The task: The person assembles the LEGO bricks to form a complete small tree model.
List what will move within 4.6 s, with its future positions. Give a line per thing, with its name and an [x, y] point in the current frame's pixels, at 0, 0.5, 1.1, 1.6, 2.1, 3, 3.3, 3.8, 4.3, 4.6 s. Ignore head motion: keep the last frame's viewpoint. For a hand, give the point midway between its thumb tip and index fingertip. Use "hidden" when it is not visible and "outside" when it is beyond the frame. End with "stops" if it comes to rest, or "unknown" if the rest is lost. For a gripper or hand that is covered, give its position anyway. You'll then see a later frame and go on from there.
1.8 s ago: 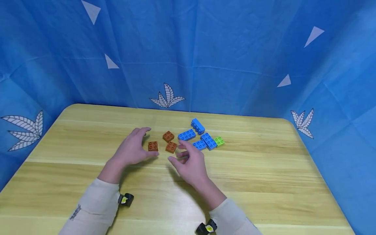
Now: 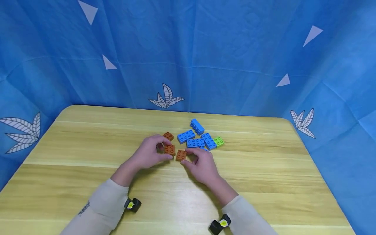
brown square brick: [170, 149] [177, 152] [181, 154] stops
brown square brick: [168, 136] [168, 136] [168, 136] [168, 136] [168, 136] [168, 136] [168, 136] [168, 136] [176, 140] [181, 146]
left hand: [174, 150] [181, 153] [184, 154] [187, 154] [187, 155] [170, 136] [171, 136] [172, 136] [179, 140] [182, 146]

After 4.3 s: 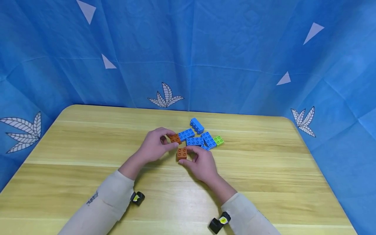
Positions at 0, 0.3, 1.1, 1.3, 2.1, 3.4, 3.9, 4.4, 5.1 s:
brown square brick: [175, 139] [179, 145] [182, 150] stops
long blue brick: [186, 134] [186, 134] [186, 134] [186, 134] [186, 134] [181, 134] [176, 131] [172, 136] [173, 146]
left hand: [178, 139] [182, 145] [186, 150] [186, 150] [184, 146] [181, 135] [176, 132] [172, 136] [175, 145]

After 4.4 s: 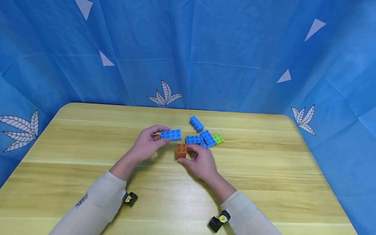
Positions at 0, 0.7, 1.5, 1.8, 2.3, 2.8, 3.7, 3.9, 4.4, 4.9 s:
long blue brick: [171, 135] [172, 145] stops
small blue square brick: [204, 146] [204, 146] [204, 146] [204, 146] [204, 146] [219, 145] stops
left hand: [171, 134] [175, 144] [174, 145] [174, 145] [175, 145] [175, 146] [175, 146] [175, 146] [176, 146] [179, 144]
right hand: [182, 153] [181, 153] [181, 153] [181, 153] [185, 154] [202, 147] [196, 143] [197, 142] [200, 142] [200, 145]

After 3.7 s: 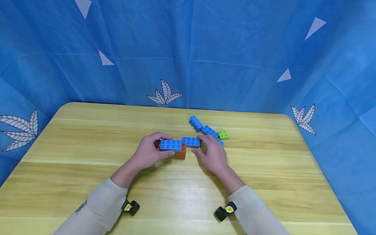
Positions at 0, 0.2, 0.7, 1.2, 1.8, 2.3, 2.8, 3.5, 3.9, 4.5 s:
long blue brick: [210, 133] [210, 133] [210, 133] [210, 133] [210, 133] [210, 133] [210, 133] [210, 133] [203, 133] [203, 131]
small blue square brick: [221, 142] [221, 142] [221, 142] [221, 142] [221, 142] [221, 142] [221, 142] [231, 137] stops
left hand: [175, 146] [175, 146] [176, 145] [178, 144] [188, 142] [188, 143] [187, 142] [174, 143] stops
right hand: [196, 142] [197, 142] [199, 142] [200, 144] [199, 143] [200, 143] [202, 148] [216, 137] stops

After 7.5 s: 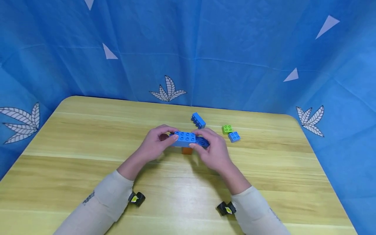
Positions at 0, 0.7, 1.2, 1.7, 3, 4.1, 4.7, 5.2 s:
long blue brick: [178, 144] [172, 139] stops
small blue square brick: [234, 136] [234, 136] [235, 136] [235, 137] [204, 137] stops
right hand: [192, 138] [211, 142] [234, 137] [235, 137] [205, 138] [202, 141] [208, 130] [201, 123]

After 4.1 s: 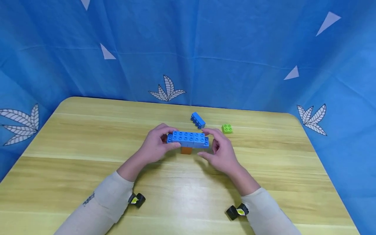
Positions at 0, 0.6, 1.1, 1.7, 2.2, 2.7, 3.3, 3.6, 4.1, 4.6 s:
long blue brick: [198, 120] [198, 120] [198, 120] [197, 123] [200, 120] [198, 124] [190, 133] stops
left hand: [181, 138] [181, 139] [183, 139] [183, 139] [182, 138] [183, 137] [183, 135] [184, 133] stops
right hand: [202, 141] [207, 130] [200, 122] [204, 122] [205, 122] [206, 127] [197, 134] stops

